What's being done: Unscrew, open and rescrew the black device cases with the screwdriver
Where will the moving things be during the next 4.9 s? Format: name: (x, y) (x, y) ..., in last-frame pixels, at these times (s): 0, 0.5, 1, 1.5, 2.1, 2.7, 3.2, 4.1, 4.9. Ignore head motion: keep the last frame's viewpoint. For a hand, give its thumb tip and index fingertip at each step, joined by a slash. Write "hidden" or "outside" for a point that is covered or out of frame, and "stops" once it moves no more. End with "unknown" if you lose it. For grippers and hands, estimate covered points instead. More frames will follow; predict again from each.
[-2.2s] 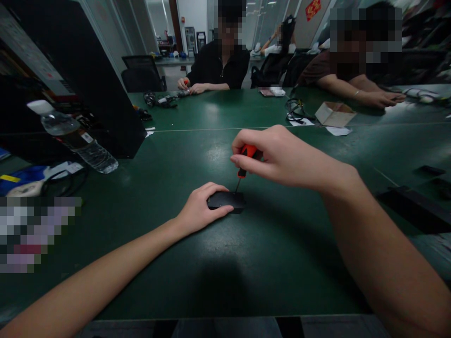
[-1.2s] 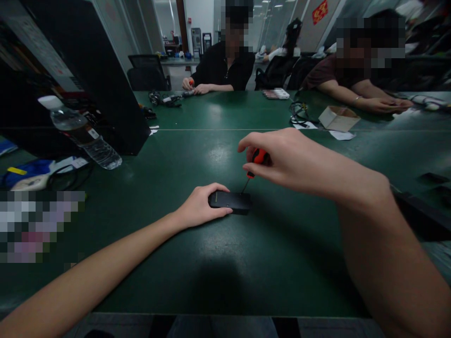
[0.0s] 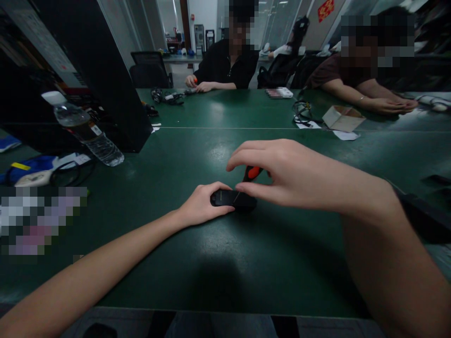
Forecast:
orange and black screwdriver: (248, 178) (245, 181) (249, 178) (259, 182) (259, 183) (260, 186) (258, 188) (256, 193) (255, 192)
right hand: (243, 181)/(230, 177) (244, 182)/(226, 175) (244, 181)/(233, 177) (258, 183)/(259, 185) (250, 192)/(248, 194) (254, 197)/(252, 198) (253, 203)/(250, 195) (254, 207)/(250, 195) (252, 207)/(248, 195)

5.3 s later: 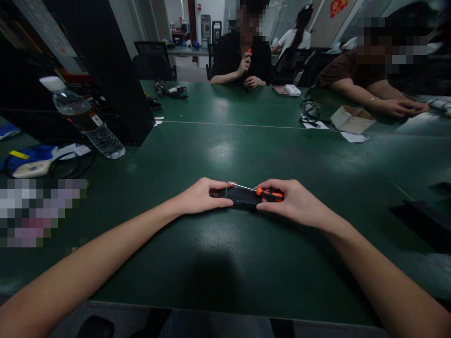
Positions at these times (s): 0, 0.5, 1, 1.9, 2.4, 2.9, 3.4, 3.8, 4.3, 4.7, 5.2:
orange and black screwdriver: (259, 192) (258, 191) (257, 192) (255, 188) (257, 184) (300, 189) (289, 197) (291, 196) (296, 193) (303, 192) (288, 196)
left hand: (234, 205)/(240, 187) (225, 198)/(240, 187) (227, 190)/(239, 188) (226, 186)/(235, 190) (227, 190)/(238, 191) (241, 209)/(241, 194) stops
right hand: (256, 206)/(254, 195) (256, 206)/(253, 195) (255, 207)/(251, 195) (252, 197)/(253, 201) (253, 188)/(250, 197) (295, 185)/(321, 196) (288, 194)/(312, 203) (289, 192)/(314, 202) (291, 191)/(314, 199) (295, 191)/(321, 200) (283, 192)/(306, 200)

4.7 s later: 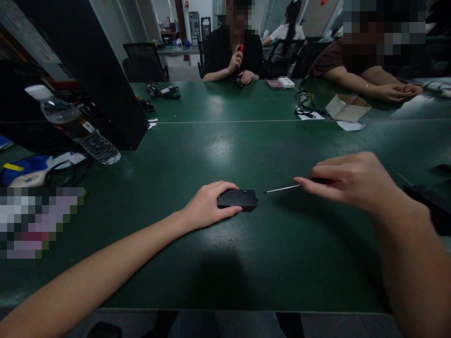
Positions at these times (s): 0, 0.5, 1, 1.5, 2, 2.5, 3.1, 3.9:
orange and black screwdriver: (300, 185) (285, 190) (261, 197) (254, 187) (259, 189) (241, 188) stops
black case with green circuit board: (237, 203) (234, 203) (236, 204) (235, 203) (236, 207) (228, 200) (227, 201) (367, 159)
flat black case cover: (237, 197) (234, 198) (235, 195) (233, 196) (233, 195) (207, 164) (210, 165) (220, 172)
left hand: (240, 210)/(239, 191) (240, 210)/(239, 191) (239, 207)/(237, 190) (239, 208)/(238, 190) (239, 207)/(239, 190) (205, 158)/(218, 169) (202, 157)/(221, 170) (217, 167)/(224, 182)
right hand: (292, 184)/(318, 192) (280, 186)/(303, 193) (255, 186)/(266, 201) (254, 195)/(252, 190) (251, 192)/(248, 194) (251, 194)/(241, 187) (237, 213)/(230, 189) (368, 163)/(377, 156)

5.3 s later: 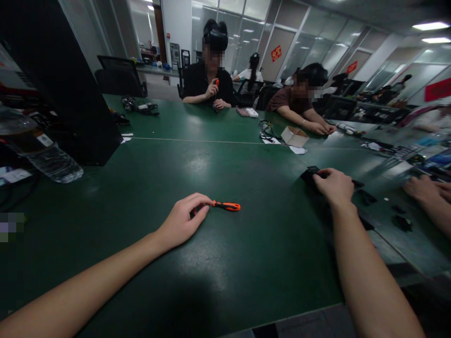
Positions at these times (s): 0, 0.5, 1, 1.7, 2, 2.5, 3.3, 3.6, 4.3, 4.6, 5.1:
orange and black screwdriver: (221, 205) (221, 205) (221, 205) (221, 205) (221, 205) (221, 205) (221, 205) (221, 205) (227, 194) (244, 188) (241, 189)
flat black case cover: (314, 172) (313, 174) (311, 175) (318, 178) (316, 177) (315, 177) (317, 181) stops
black device case: (346, 217) (346, 217) (346, 217) (346, 217) (346, 217) (346, 217) (304, 232) (196, 249) (208, 216) (211, 216) (212, 214)
left hand: (208, 208)/(214, 207) (210, 209)/(216, 211) (211, 211)/(216, 215) (211, 213)/(217, 218) (211, 213)/(216, 218) (210, 210)/(215, 218) (210, 212)/(216, 211) (216, 229)/(220, 209) (218, 225)/(219, 209) stops
right hand: (315, 176)/(318, 174) (315, 177)/(319, 175) (315, 177)/(317, 175) (319, 161)/(316, 165) (303, 168)/(306, 171) (302, 165)/(305, 168) (307, 236)/(308, 217) (224, 246)/(212, 228) (229, 192)/(229, 191) (260, 170)/(252, 178) (246, 176)/(245, 186)

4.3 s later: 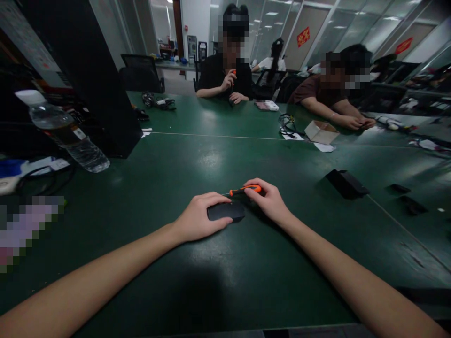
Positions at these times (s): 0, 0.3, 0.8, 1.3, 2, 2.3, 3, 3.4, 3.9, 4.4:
orange and black screwdriver: (242, 191) (260, 185) (257, 186) (242, 200) (282, 176) (280, 180) (278, 183) (268, 181) (261, 185) (253, 184)
right hand: (244, 188)/(244, 188) (279, 167)/(269, 175) (263, 172)/(261, 183) (243, 194)/(255, 206) (267, 165)/(270, 195) (257, 170)/(265, 200) (258, 172)/(263, 202) (251, 170)/(256, 198) (247, 171)/(251, 200) (241, 174)/(248, 200)

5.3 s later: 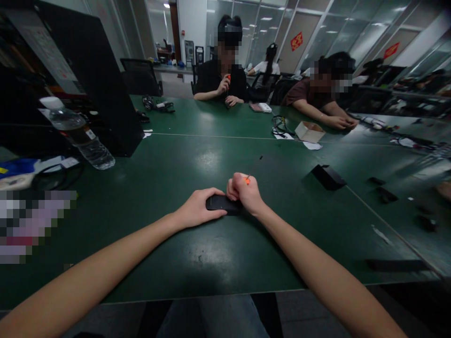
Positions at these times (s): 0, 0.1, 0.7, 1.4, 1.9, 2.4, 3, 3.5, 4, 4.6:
orange and black screwdriver: (248, 181) (242, 181) (250, 155) (248, 169) (244, 172) (243, 172) (246, 171) (243, 173) stops
right hand: (237, 170)/(240, 191) (230, 176)/(235, 194) (248, 155)/(253, 156) (246, 168)/(246, 169) (241, 172)/(242, 172) (242, 177)/(231, 172) (239, 175)/(233, 169) (242, 175)/(231, 170) stops

